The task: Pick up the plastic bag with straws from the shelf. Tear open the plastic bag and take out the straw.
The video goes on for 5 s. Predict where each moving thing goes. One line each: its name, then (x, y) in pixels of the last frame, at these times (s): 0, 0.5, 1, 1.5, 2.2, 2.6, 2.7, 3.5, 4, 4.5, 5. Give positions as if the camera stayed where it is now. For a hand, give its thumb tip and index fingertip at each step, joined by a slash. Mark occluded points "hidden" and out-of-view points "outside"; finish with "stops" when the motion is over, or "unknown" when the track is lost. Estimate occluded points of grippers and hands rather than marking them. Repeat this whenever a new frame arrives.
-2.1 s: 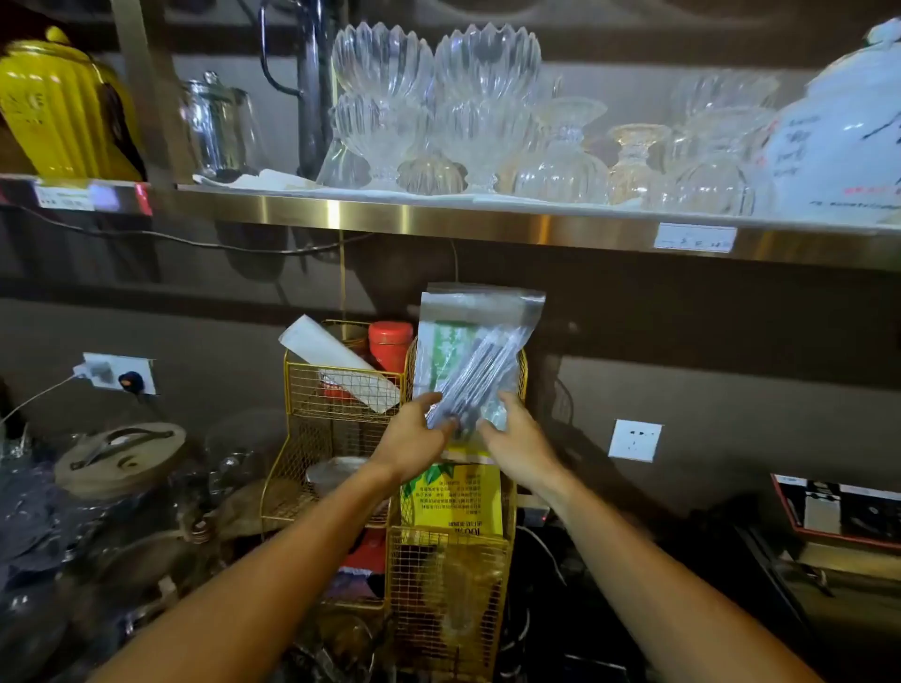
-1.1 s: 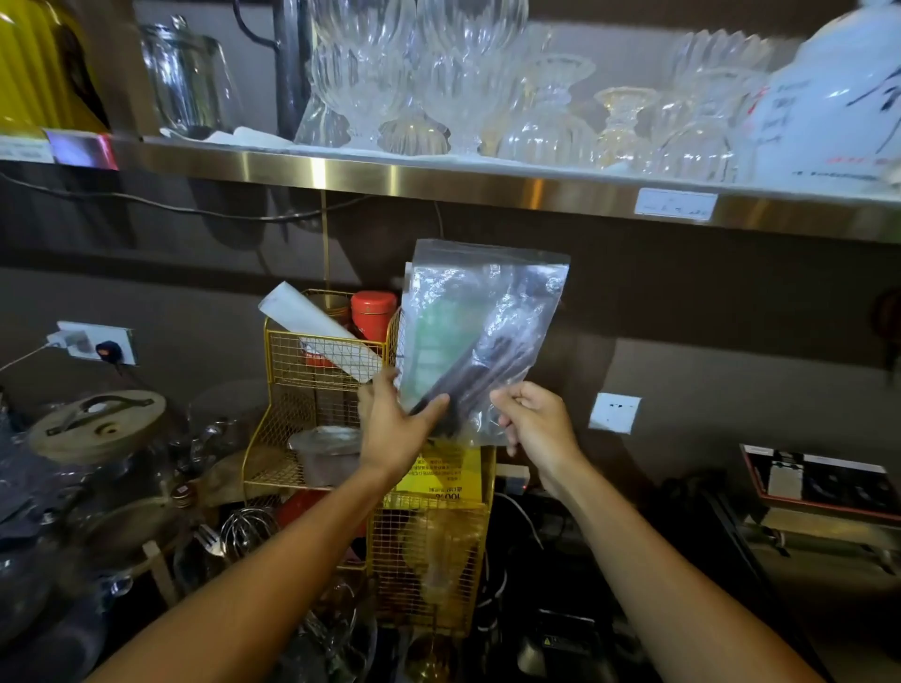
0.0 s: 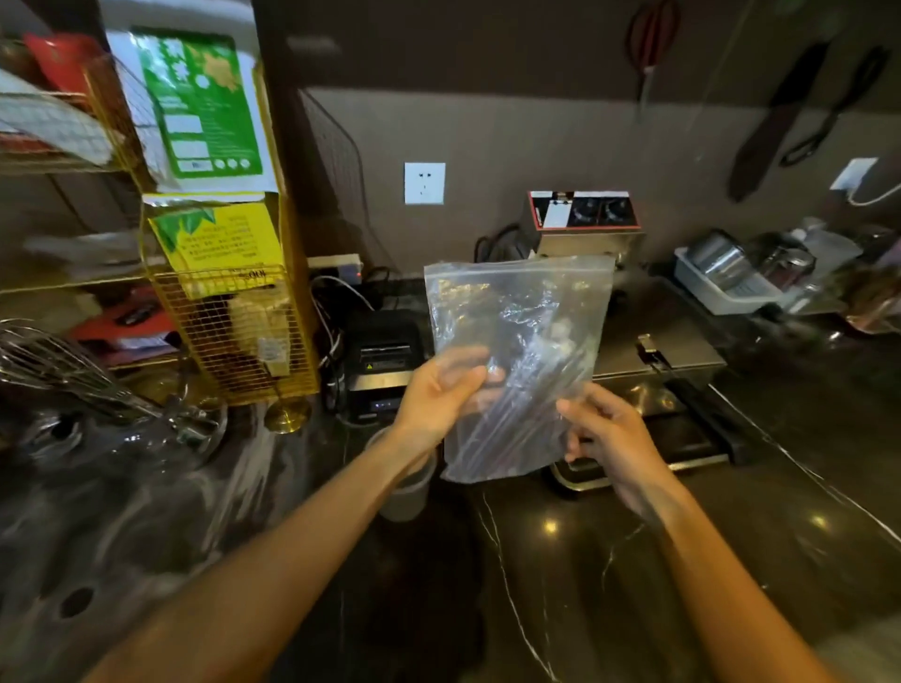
clear plastic zip bag: (517, 366) (521, 484) (526, 495) (529, 510) (484, 476) (494, 473) (495, 465) (507, 492) (504, 499) (526, 497) (503, 523)
bunch of wrapped dark straws: (521, 399) (527, 503) (524, 514) (525, 531) (475, 514) (486, 501) (486, 505) (502, 486) (499, 484) (520, 513) (510, 536)
left hand: (480, 380)/(485, 364) (481, 470)/(486, 451) (485, 440)/(492, 445) (494, 450)/(510, 457) (495, 452)/(507, 451) (483, 463)/(491, 472) (493, 468)/(499, 477) (492, 461)/(503, 449) (473, 420)/(470, 435) (550, 509)/(542, 497) (536, 476)/(533, 486)
right hand: (556, 412)/(554, 410) (568, 522)/(562, 518) (575, 449)/(575, 457) (517, 446)/(509, 457) (496, 442)/(498, 461) (522, 448)/(526, 456) (516, 432)/(522, 445) (525, 433)/(533, 439) (564, 431)/(566, 454) (552, 435)/(562, 472) (533, 549)/(513, 570)

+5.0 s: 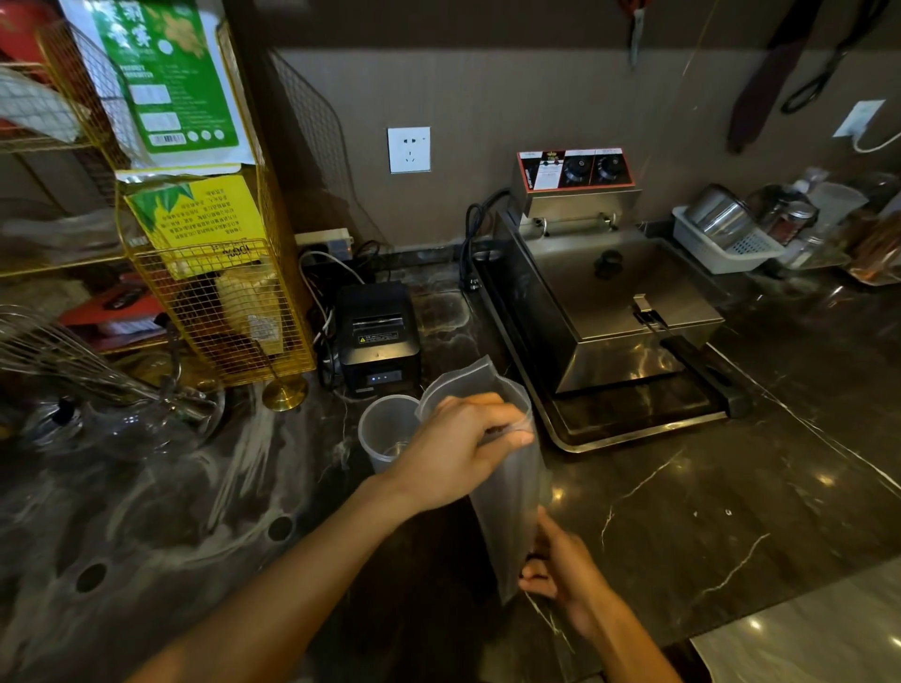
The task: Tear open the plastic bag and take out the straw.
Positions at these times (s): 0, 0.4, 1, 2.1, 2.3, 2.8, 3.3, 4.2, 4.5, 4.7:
clear plastic zip bag: (501, 486) (524, 391) (469, 383) (424, 351) (408, 345) (383, 326) (385, 302) (349, 329) (364, 332) (364, 333)
bunch of wrapped dark straws: (510, 500) (546, 413) (497, 407) (454, 388) (436, 388) (418, 401) (416, 425) stops
left hand: (528, 435)/(527, 446) (465, 385)/(477, 366) (366, 415)/(374, 407) (363, 448)/(371, 460) (370, 446)/(376, 463) (376, 442)/(387, 457) (370, 428)/(382, 429) (371, 454)/(390, 458) (367, 463)/(384, 461) (369, 463)/(384, 460)
right hand: (533, 511)/(515, 532) (591, 445)/(574, 442) (574, 401)/(561, 394) (510, 305)/(499, 298) (484, 287)/(478, 279) (438, 244)/(430, 239) (452, 217)/(443, 212) (411, 248)/(392, 218) (436, 260)/(429, 242) (448, 241)/(432, 231)

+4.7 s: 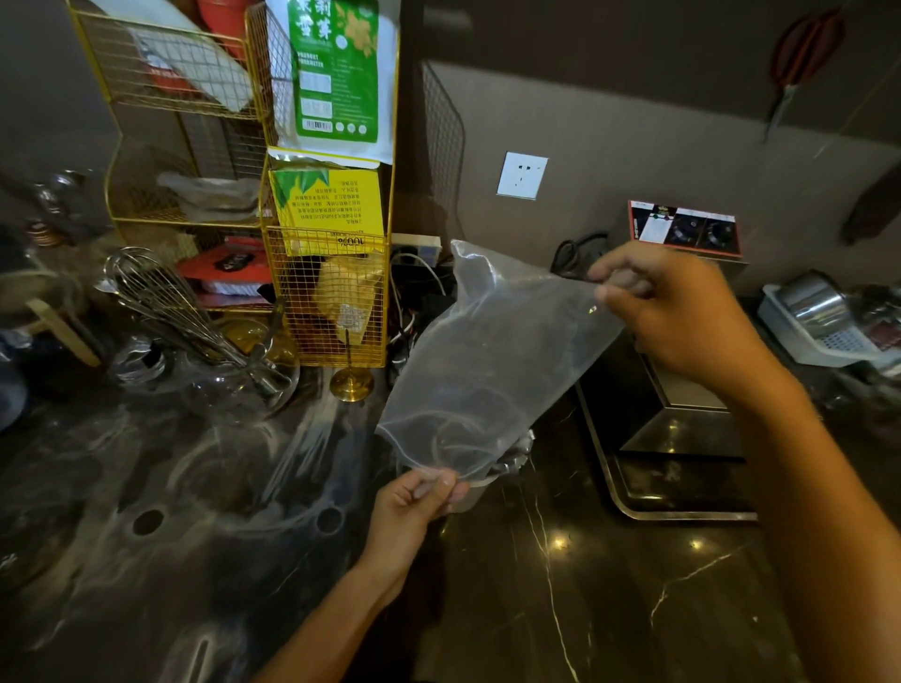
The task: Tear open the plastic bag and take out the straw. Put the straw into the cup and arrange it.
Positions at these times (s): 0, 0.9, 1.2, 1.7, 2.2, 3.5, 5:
clear plastic zip bag: (498, 359) (601, 269) (698, 327) (771, 528) (674, 627) (644, 602) (644, 602)
bunch of wrapped dark straws: (493, 459) (493, 459) (493, 459) (493, 459) (493, 459) (493, 459) (466, 424)
left hand: (447, 482)/(460, 482) (487, 420)/(499, 412) (550, 413)/(558, 404) (666, 490)/(687, 505) (601, 563)/(604, 573) (499, 517)/(494, 526) (446, 436)/(458, 407)
right hand: (601, 287)/(588, 273) (832, 219)/(816, 201) (900, 350)/(880, 340) outside outside (540, 496)/(552, 459) (476, 430)/(478, 403)

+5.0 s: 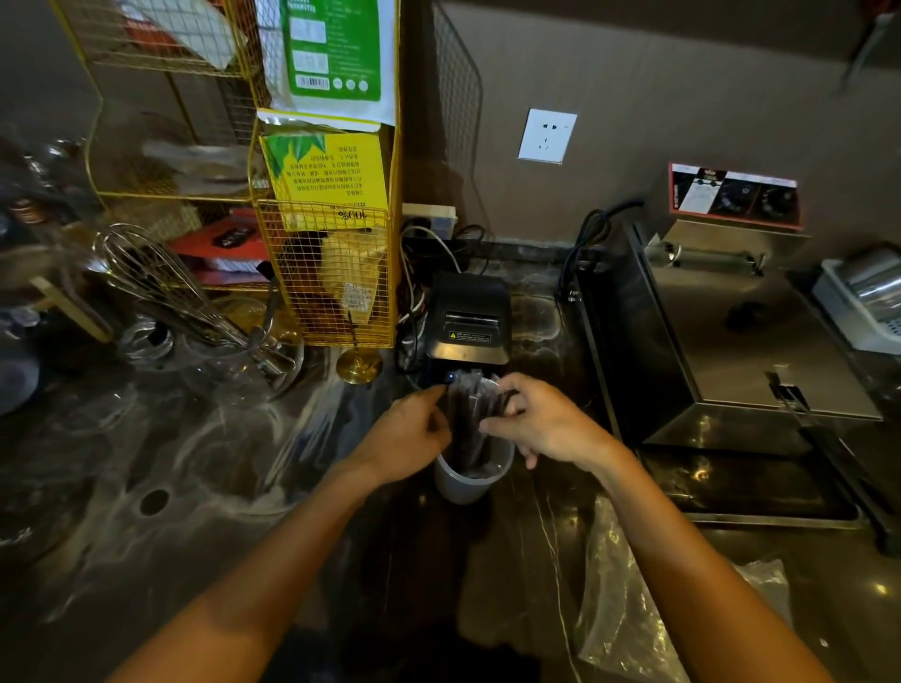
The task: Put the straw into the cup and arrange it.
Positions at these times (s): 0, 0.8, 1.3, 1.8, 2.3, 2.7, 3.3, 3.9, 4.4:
left hand: (449, 430)/(463, 399) (493, 470)/(480, 395) (485, 430)/(487, 418) (471, 425)/(466, 401) (469, 414)/(474, 402) (465, 413)/(474, 404) (489, 418)/(475, 378) (467, 424)/(448, 389) (448, 414)/(456, 416)
right hand: (480, 426)/(484, 396) (497, 444)/(497, 399) (473, 410)/(484, 416) (499, 416)/(503, 405) (505, 407)/(505, 411) (498, 406)/(500, 416) (512, 410)/(514, 429) (503, 424)/(520, 428) (489, 433)/(497, 443)

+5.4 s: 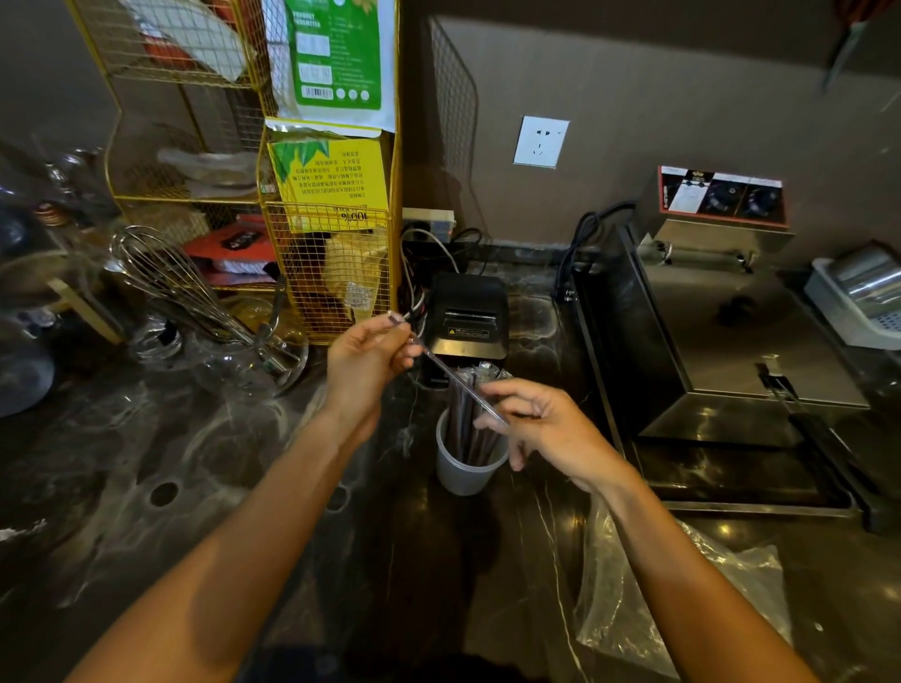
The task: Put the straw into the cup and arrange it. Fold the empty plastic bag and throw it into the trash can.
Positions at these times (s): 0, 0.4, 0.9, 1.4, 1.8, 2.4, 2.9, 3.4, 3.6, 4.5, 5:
clear plastic zip bag: (655, 594) (655, 594) (655, 594) (655, 594) (655, 594) (655, 594) (655, 594) (787, 565) (818, 611) (876, 619) (703, 609)
bunch of wrapped dark straws: (473, 420) (473, 420) (475, 417) (479, 416) (524, 401) (592, 363) (592, 355) stops
translucent plastic cup: (469, 456) (469, 456) (469, 456) (469, 456) (510, 438) (584, 395) stops
left hand: (406, 332)/(408, 323) (440, 372)/(440, 396) (460, 416)/(448, 413) (446, 419)/(441, 414) (487, 405)/(487, 403) (559, 372)/(556, 368) (559, 385)/(554, 390) (614, 538)/(589, 547) (612, 562)/(609, 573) (575, 477)/(572, 499) (530, 500)/(521, 533)
right hand: (489, 420)/(478, 387) (531, 369)/(512, 358) (491, 402)/(485, 389) (519, 420)/(526, 422) (554, 420)/(554, 428) (615, 383)/(614, 387) (622, 383)/(618, 393) (656, 550)/(648, 544) (650, 634)/(656, 576) (679, 536)/(657, 529) (640, 553)/(623, 571)

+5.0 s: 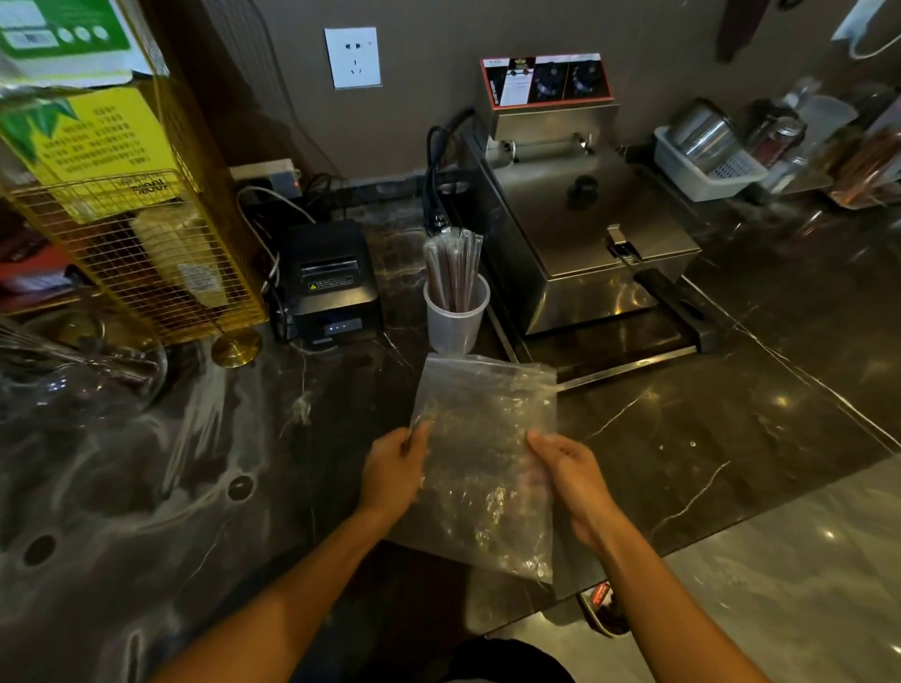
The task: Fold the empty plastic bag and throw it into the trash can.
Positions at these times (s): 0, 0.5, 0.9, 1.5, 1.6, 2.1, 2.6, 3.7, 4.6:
clear plastic zip bag: (481, 462) (463, 476) (458, 451) (450, 425) (449, 432) (448, 410) (438, 425) (417, 429) (416, 424)
left hand: (423, 424)/(425, 456) (409, 434)/(420, 455) (404, 427)/(411, 430) (406, 429)/(411, 394) (403, 424)/(416, 399) (408, 439)/(398, 386) (395, 418)/(400, 406) (400, 417)/(408, 407) (393, 428)/(402, 422)
right hand: (529, 436)/(521, 456) (520, 455)/(514, 469) (527, 436)/(533, 408) (527, 422)/(519, 394) (527, 419)/(517, 392) (512, 423)/(508, 381) (501, 415)/(498, 421) (466, 413)/(459, 419) (470, 423)/(462, 430)

